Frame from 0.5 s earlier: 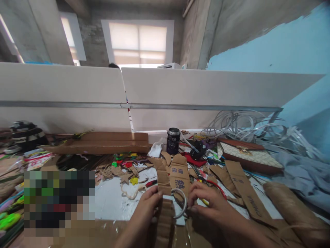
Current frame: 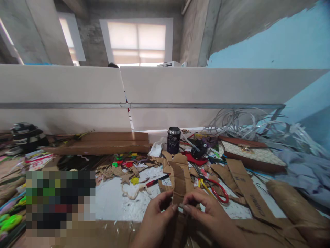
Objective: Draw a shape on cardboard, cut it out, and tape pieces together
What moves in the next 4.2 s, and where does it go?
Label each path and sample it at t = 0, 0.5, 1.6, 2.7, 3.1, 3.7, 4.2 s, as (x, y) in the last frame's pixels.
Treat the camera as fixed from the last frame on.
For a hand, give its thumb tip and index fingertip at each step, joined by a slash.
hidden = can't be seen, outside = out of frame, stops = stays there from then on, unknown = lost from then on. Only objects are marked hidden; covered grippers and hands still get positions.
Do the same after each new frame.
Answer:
curved corrugated cardboard strip: (179, 196) (165, 193) (175, 192) (178, 193) stops
left hand: (181, 203)/(181, 193) (167, 188)/(164, 175) (175, 203)/(170, 195) (178, 208)/(178, 202) (179, 208)/(179, 202) (181, 208)/(181, 202) (184, 206)/(181, 202)
right hand: (181, 203)/(184, 209) (193, 190)/(193, 194) (176, 195)/(179, 202) (178, 197)/(181, 205) (179, 198)/(183, 207) stops

